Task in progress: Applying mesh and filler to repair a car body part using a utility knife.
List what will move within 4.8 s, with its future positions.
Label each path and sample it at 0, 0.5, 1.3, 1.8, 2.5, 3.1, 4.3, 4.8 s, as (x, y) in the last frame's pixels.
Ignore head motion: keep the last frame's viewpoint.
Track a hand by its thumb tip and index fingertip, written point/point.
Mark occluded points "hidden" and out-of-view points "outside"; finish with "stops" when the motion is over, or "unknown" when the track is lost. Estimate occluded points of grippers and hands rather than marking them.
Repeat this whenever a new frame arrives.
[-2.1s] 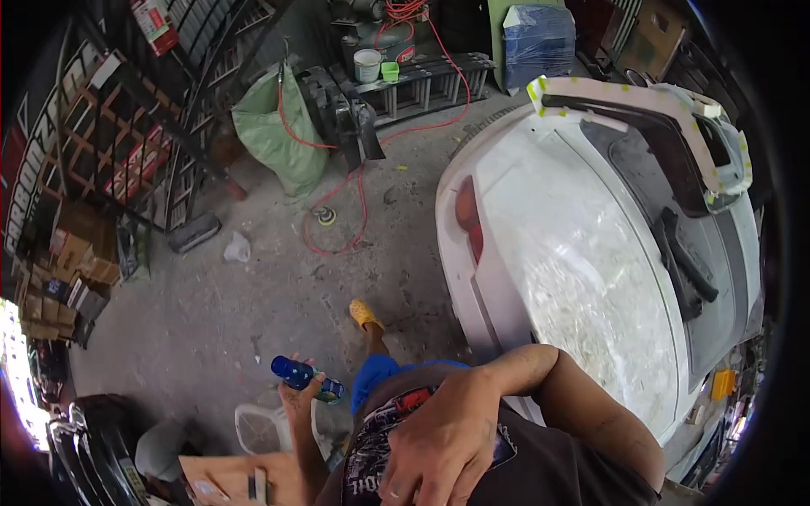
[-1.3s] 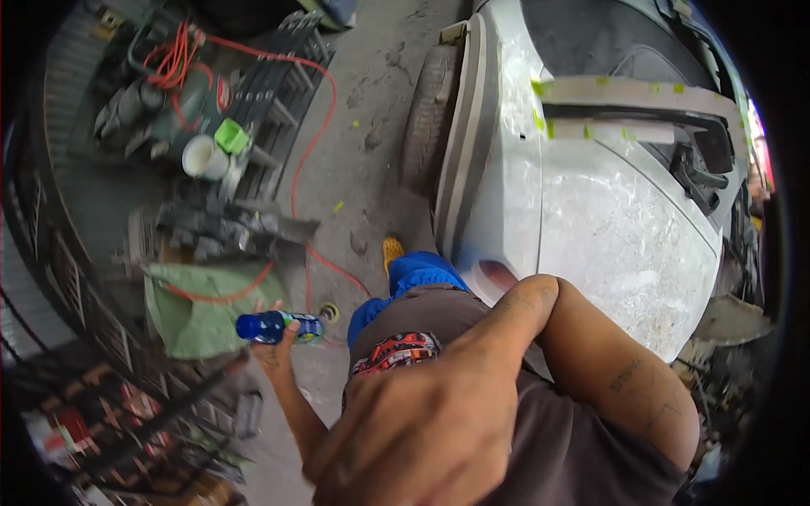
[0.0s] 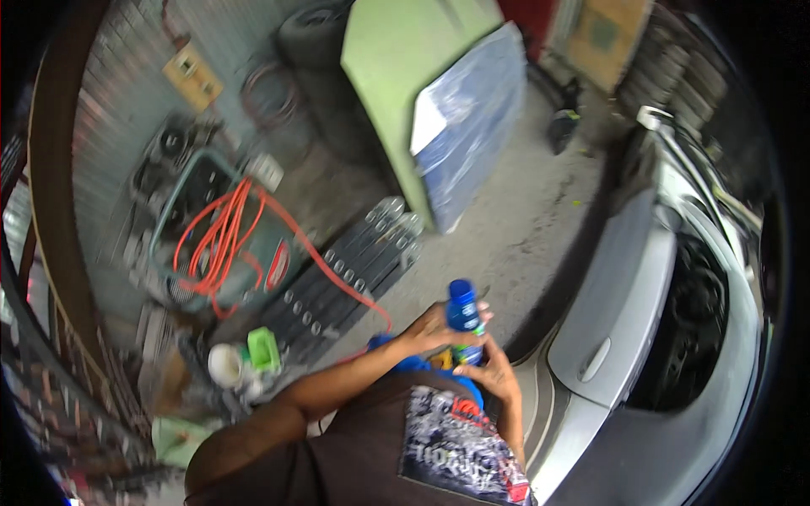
blue plastic bottle: (464, 323) (497, 244) (359, 351) (279, 456) (223, 378) (230, 384) stops
left hand: (477, 341)/(485, 309) (479, 266)/(471, 227) (353, 390)/(349, 387) (298, 445)/(286, 454) (374, 465)/(385, 466) (349, 472)/(357, 471) outside outside
right hand: (455, 372)/(468, 332) (506, 278)/(501, 257) (390, 325)/(361, 323) (320, 429)/(296, 435) (243, 359)/(233, 371) (254, 347)/(239, 358) outside outside

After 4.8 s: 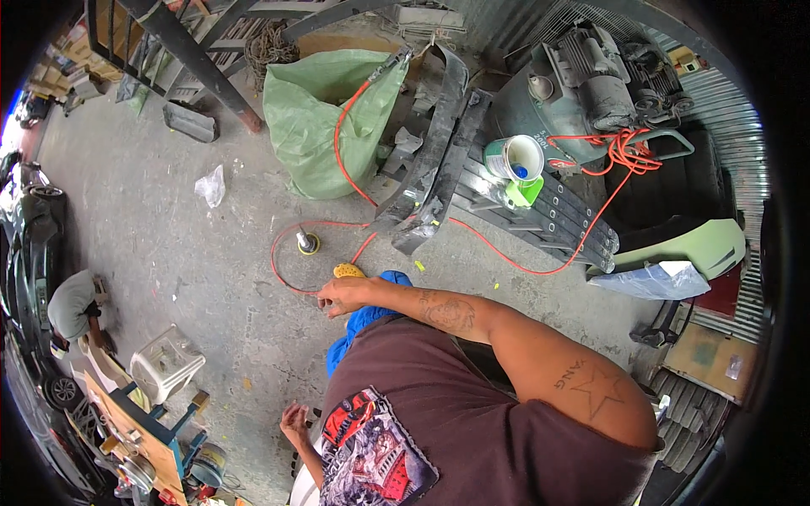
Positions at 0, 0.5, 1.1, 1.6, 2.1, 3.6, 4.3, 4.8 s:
left hand: (303, 408)/(298, 405) (318, 405)/(322, 409) (290, 426)/(298, 422) (330, 428)/(333, 420) (276, 426)/(277, 414) (228, 452)/(237, 451) (243, 418)/(245, 414) (257, 426)/(256, 420)
right hand: (332, 317)/(324, 305) (326, 305)/(321, 297) (271, 335)/(267, 326) (260, 329)/(266, 324) (166, 348)/(176, 341) (164, 440)/(165, 435) (139, 394)/(142, 389) (148, 399)/(151, 393)

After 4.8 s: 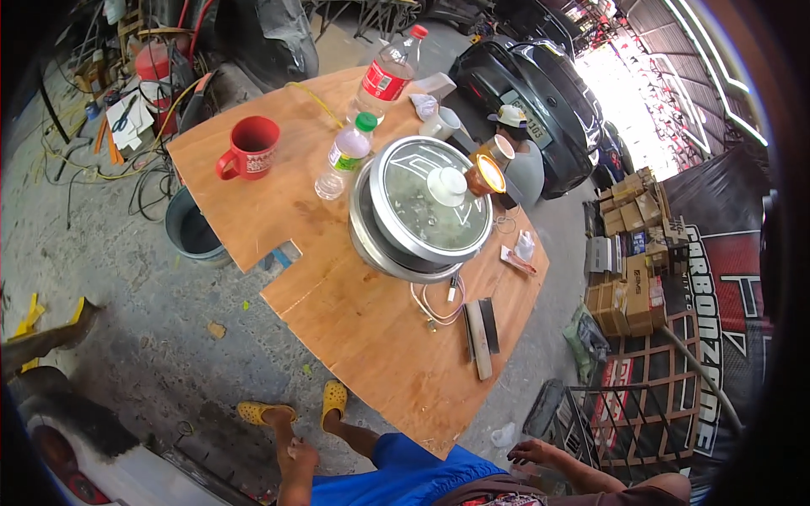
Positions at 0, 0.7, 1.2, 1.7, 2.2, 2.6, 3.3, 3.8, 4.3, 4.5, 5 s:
left hand: (309, 469)/(304, 453) (306, 464)/(305, 452) (300, 449)/(302, 440) (307, 452)/(303, 449) (303, 457)/(306, 456) (280, 472)/(295, 458) (285, 468)/(299, 461) (272, 457)/(282, 449) (176, 418)/(182, 414) (105, 412)/(107, 404) (89, 459)/(96, 459)
right hand: (509, 454)/(506, 457) (502, 452)/(498, 454) (498, 453)/(495, 454) (493, 453)/(490, 454) (510, 446)/(508, 450) (504, 447)/(503, 452) (499, 450)/(497, 455) (495, 459)/(492, 462) (426, 479)/(420, 479) (337, 440)/(336, 442) (148, 201)/(151, 207)

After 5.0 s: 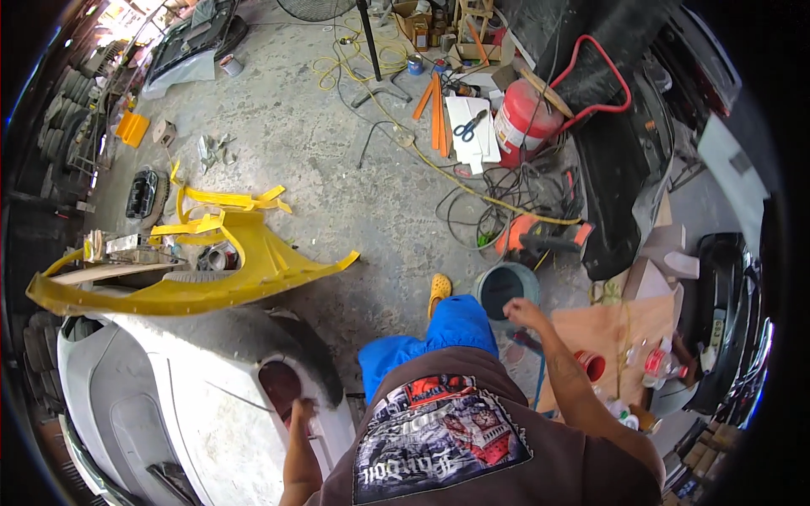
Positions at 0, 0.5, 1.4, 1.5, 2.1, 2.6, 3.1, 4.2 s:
left hand: (313, 397)/(318, 397) (345, 324)/(349, 321) (257, 200)/(255, 205) (266, 204)/(264, 210) (195, 144)/(196, 150) (197, 115)/(197, 120) (194, 106)/(194, 110) outside
right hand: (507, 309)/(505, 312) (491, 199)/(492, 204) (366, 90)/(368, 94) (346, 73)/(349, 76) (285, 64)/(288, 67) (272, 49)/(275, 52) (232, 25)/(234, 27) outside

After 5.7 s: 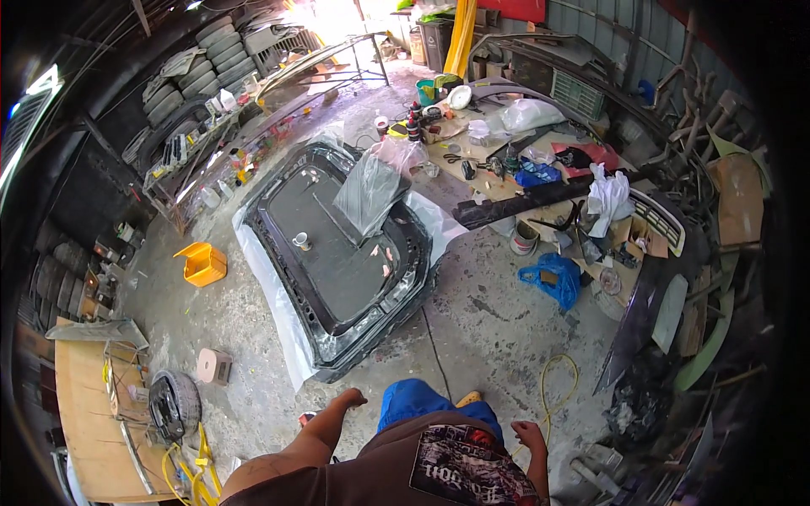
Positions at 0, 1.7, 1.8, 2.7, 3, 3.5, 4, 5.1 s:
left hand: (371, 402)/(365, 401) outside outside (190, 481)/(190, 478) (167, 378)/(171, 380) (185, 344)/(188, 348) (175, 297)/(177, 299) (201, 193)/(202, 196)
right hand: (514, 423)/(514, 424) (349, 436)/(355, 434) (345, 436)/(351, 434) (255, 401)/(261, 396) (243, 382)/(252, 380) (230, 322)/(236, 321) (210, 248)/(214, 247) (234, 175)/(236, 176)

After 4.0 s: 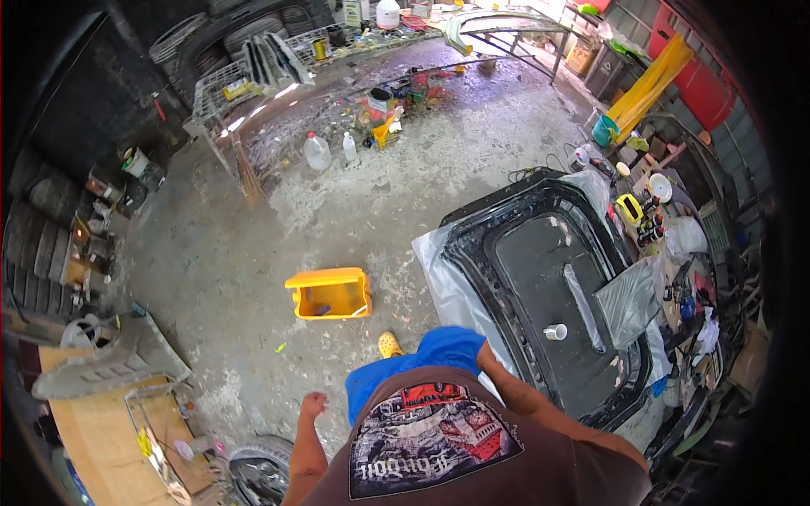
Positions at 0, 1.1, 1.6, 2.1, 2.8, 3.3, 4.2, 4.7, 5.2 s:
slim metal utility knife: hidden (455, 179) (452, 93) hidden hidden hidden hidden hidden hidden
left hand: (328, 398)/(329, 397) (341, 164)/(340, 169) (430, 79)/(437, 77) (431, 65)/(429, 70) (404, 30)/(400, 32) (411, 74)/(410, 78) (495, 79)/(493, 82) (531, 50)/(529, 52) (533, 33)/(532, 34)
right hand: (456, 346)/(456, 339) (462, 179)/(459, 178) (464, 94)/(462, 95) (458, 71)/(456, 75) (493, 106)/(495, 114) (491, 118)/(487, 121) (559, 127)/(557, 133) (571, 56)/(572, 58) outside

